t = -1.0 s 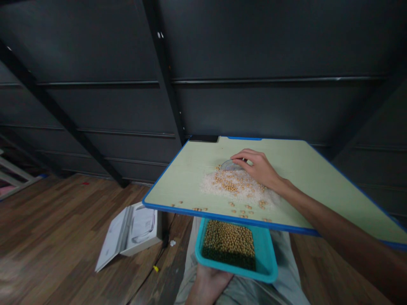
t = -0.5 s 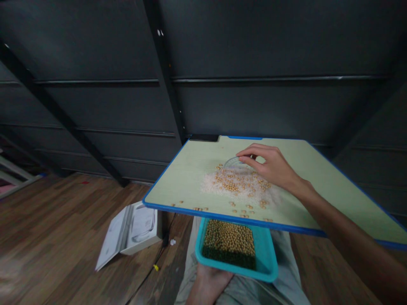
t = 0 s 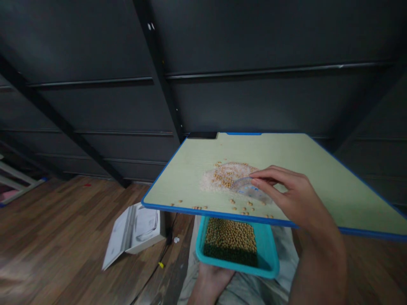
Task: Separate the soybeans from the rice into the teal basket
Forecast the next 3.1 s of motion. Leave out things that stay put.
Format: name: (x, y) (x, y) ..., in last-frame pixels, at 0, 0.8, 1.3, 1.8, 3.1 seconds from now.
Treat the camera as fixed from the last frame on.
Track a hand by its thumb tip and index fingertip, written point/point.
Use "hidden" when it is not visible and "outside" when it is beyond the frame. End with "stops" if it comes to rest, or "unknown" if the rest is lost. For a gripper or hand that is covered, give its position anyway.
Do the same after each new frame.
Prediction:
clear plastic protractor: (248, 188) (235, 201) (234, 202) (232, 198) (232, 192)
left hand: (215, 231)/(225, 227) (216, 230)/(223, 218) (220, 234)/(225, 224) (221, 234)/(226, 227) (220, 236)/(222, 226)
right hand: (255, 181)/(250, 180) (240, 196)/(234, 196) (239, 197)/(234, 197) (237, 191)/(231, 192) (237, 186)/(230, 184)

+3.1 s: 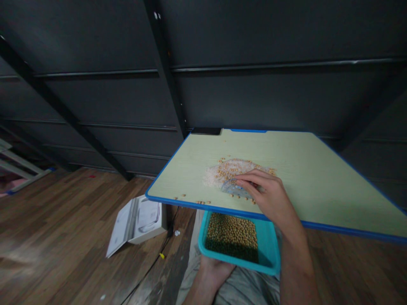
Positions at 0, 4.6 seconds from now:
clear plastic protractor: (236, 188) (255, 192)
left hand: (221, 231)/(224, 221) (221, 230)/(229, 227)
right hand: (241, 183)/(234, 181) (259, 185)/(254, 185)

